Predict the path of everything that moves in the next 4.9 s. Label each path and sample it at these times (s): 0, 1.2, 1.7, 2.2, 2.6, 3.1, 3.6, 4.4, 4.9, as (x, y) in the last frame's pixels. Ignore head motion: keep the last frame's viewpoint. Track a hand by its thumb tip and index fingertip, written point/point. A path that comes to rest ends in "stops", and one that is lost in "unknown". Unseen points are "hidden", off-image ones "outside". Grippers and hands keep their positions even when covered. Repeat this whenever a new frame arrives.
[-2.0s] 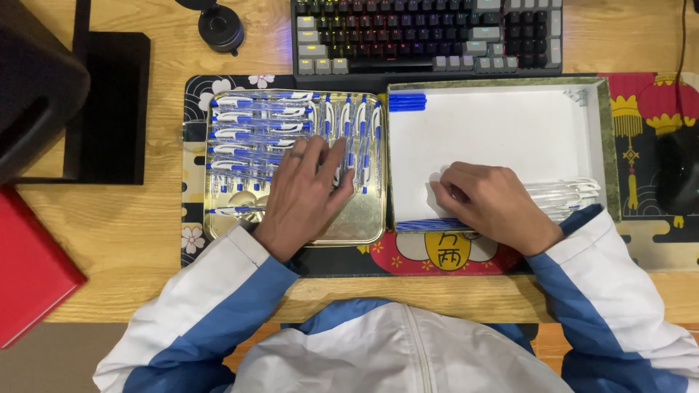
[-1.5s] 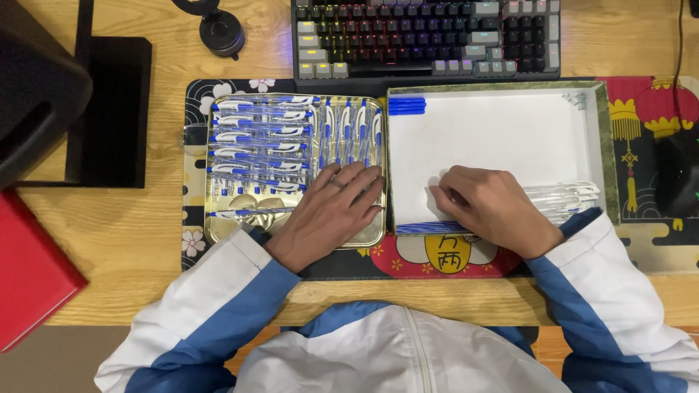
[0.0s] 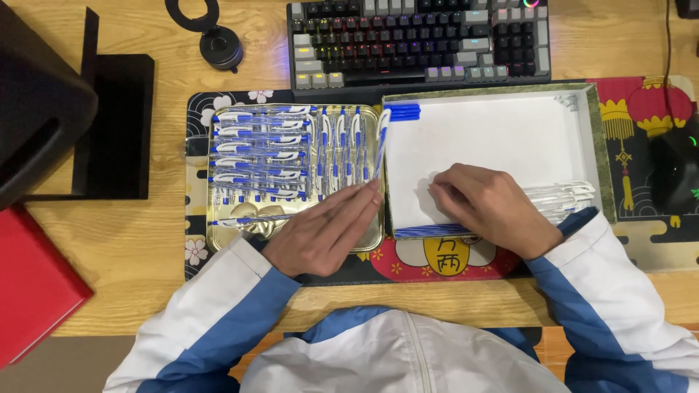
clear pen with white clip: (380, 153) (419, 215) (382, 192) (391, 194) (389, 194) (383, 185) (386, 190) (382, 195) (371, 200)
blue pen plunger: hidden (429, 216) (418, 187) (419, 171) (416, 173) (405, 164) (418, 173) (427, 195) (420, 164)
left hand: (363, 219)/(383, 203) (388, 220)/(401, 201) (377, 207)/(394, 175) (384, 211)/(397, 184) (380, 206)/(394, 186) (379, 203)/(387, 179) (376, 203)/(391, 179) (368, 199)/(385, 183) (356, 202)/(378, 187)
right hand: (433, 190)/(435, 190) (428, 226)/(426, 213) (454, 221)/(426, 193) (410, 235)/(407, 238) (410, 239)/(411, 241) (395, 252)/(400, 244) (445, 201)/(442, 231) (443, 185)/(454, 202) (435, 167)/(428, 155)

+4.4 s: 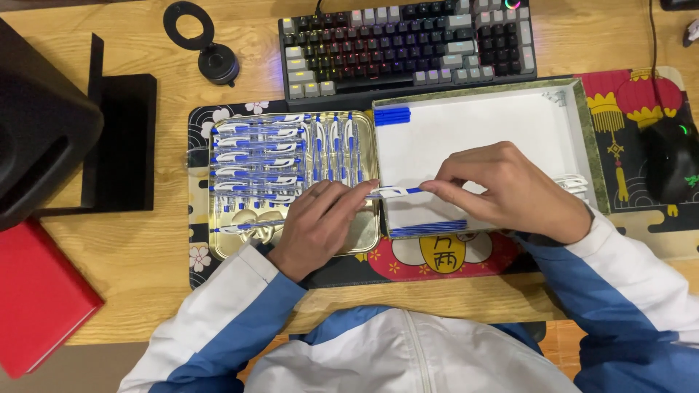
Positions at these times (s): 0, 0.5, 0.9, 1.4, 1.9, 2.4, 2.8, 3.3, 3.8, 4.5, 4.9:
clear pen with white clip: (371, 194) (361, 199) (362, 200) (366, 205) (369, 206) (369, 207) (369, 207) (366, 190) (361, 185) (361, 189) (353, 176)
blue pen plunger: (413, 191) (406, 162) (397, 155) (389, 148) (392, 131) stops
blue ink refill: hidden hidden hidden hidden hidden hidden hidden hidden hidden (398, 192) (419, 172)
left hand: (359, 199)/(374, 183) (347, 201)/(367, 186) (350, 204)/(370, 187) (354, 210)/(373, 192) (359, 211)/(377, 194) (359, 213)/(379, 196) (359, 212)/(379, 195) (354, 194)/(376, 187) (351, 193)/(371, 186) (346, 192)/(366, 187) (338, 181)/(350, 165)
right hand: (428, 181)/(440, 197) (422, 164)/(415, 153) (410, 172)/(406, 166) (390, 185)/(388, 174) (394, 184)/(387, 160) (397, 179)/(390, 152) (396, 178)/(387, 158) (399, 198)/(391, 188) (408, 193)/(400, 184) (403, 194)/(400, 191) (449, 179)/(442, 172)

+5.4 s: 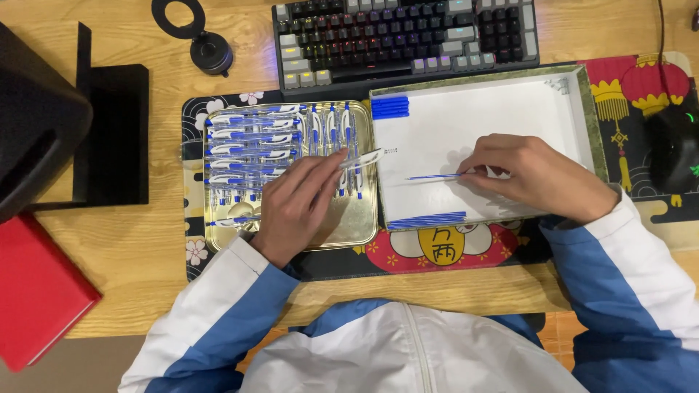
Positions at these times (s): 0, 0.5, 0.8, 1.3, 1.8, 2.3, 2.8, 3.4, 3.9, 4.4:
clear pen with white clip: (348, 165) (349, 164) (349, 164) (351, 164) (355, 168) (382, 191) (388, 200) (385, 194) (388, 195) (398, 206)
blue ink refill: (439, 177) (440, 194) (427, 204) (436, 211) (430, 219) (428, 214) stops
small metal spring: (391, 151) (392, 149) (391, 148) (392, 151) (395, 159) (411, 194) (424, 195) hidden hidden (541, 116)
left hand: (339, 171)/(343, 151) (340, 172)/(344, 152) (340, 174)/(349, 157) (342, 173)/(351, 158) (344, 177)/(353, 161) (359, 192)/(377, 184) (366, 203)/(384, 195) (359, 192)/(383, 182) (363, 197)/(387, 183) (382, 213)/(389, 178)
right hand: (467, 182)/(459, 172) (447, 201)/(440, 195) (433, 210)/(428, 201) (439, 220)/(417, 201) (432, 234)/(403, 211) (424, 211)/(412, 191) (432, 195)/(423, 190) (559, 91)/(576, 92) (516, 129)/(518, 121) (428, 211)/(415, 202)

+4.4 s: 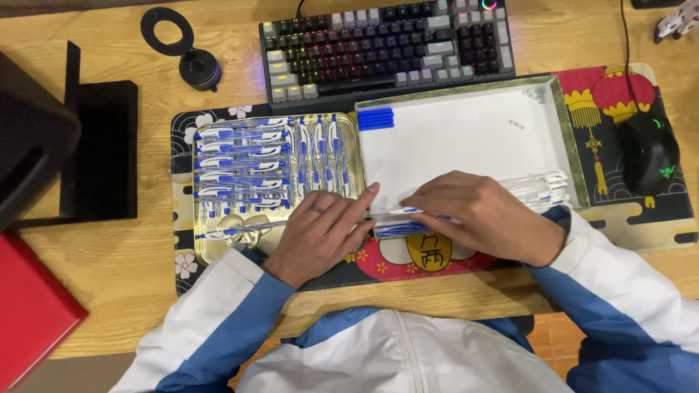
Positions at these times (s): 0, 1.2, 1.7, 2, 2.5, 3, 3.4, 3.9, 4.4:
clear pen with white clip: (387, 214) (489, 164) stops
small metal spring: (517, 124) (512, 139) (528, 99) (525, 107) (528, 107) (537, 95) (541, 95) hidden hidden
left hand: (370, 221)/(376, 186) (349, 216)/(364, 187) stops
right hand: (414, 217)/(402, 209) (512, 138)/(518, 136) (542, 84)/(555, 84) (544, 84)/(551, 89) (530, 103)/(542, 101) (540, 93)/(550, 83) (544, 92)/(552, 85) (541, 95)/(552, 87) (504, 168)/(499, 150)

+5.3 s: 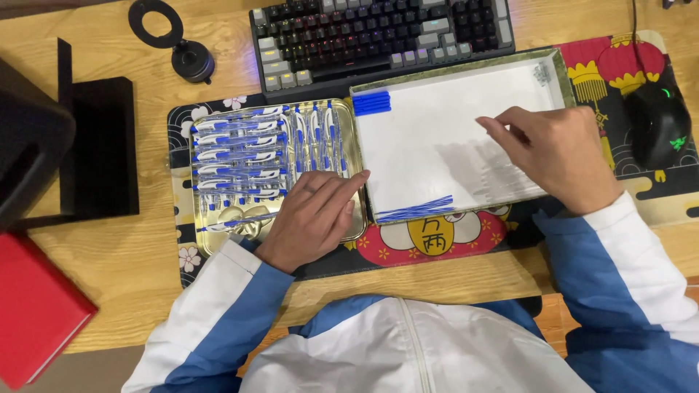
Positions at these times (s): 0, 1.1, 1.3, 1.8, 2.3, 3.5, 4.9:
clear pen with white clip: (333, 144) (333, 144) (333, 144) (333, 143) (334, 148) (339, 147) (344, 158)
left hand: (350, 201)/(365, 175) (330, 179)/(345, 162) (332, 179)/(342, 160) (353, 194)/(355, 179) (348, 206)/(359, 199) (335, 149)/(341, 112) (336, 164)/(349, 136)
right hand: (483, 124)/(508, 133) (415, 155)/(440, 177) (416, 157)/(439, 179) (413, 159)/(437, 181) (410, 159)/(436, 179) (388, 207)/(409, 201) (342, 226)/(370, 220)

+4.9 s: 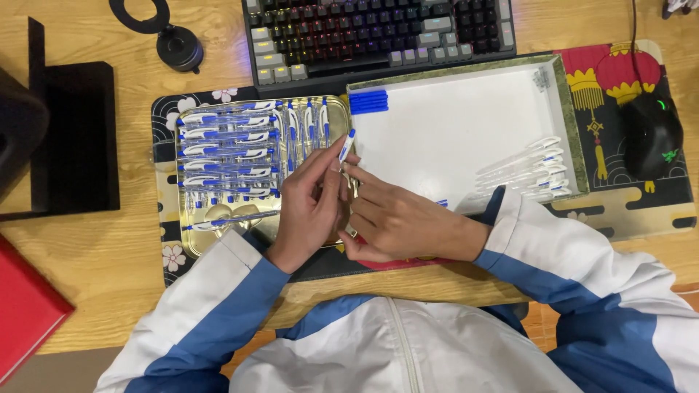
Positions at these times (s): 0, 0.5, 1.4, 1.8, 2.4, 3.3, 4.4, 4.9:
clear pen with white clip: (341, 159) (344, 152) (363, 174) (352, 167) (344, 170) (353, 178) stops
blue pen plunger: (352, 134) (354, 129) (375, 139) (385, 144) (375, 142) (367, 124) (368, 111) (368, 104)
left hand: (332, 165)/(345, 136) (338, 180)/(342, 125) (358, 184)/(375, 159) (347, 176)/(362, 143) (339, 178)/(355, 146) (350, 185)/(366, 155) stops
right hand: (336, 230)/(365, 223) (342, 223)/(370, 226) (365, 136)/(405, 180) (380, 112)/(417, 154) (384, 134)/(377, 125) (373, 146)/(371, 139) (371, 143)/(365, 136) (375, 137)/(374, 133)

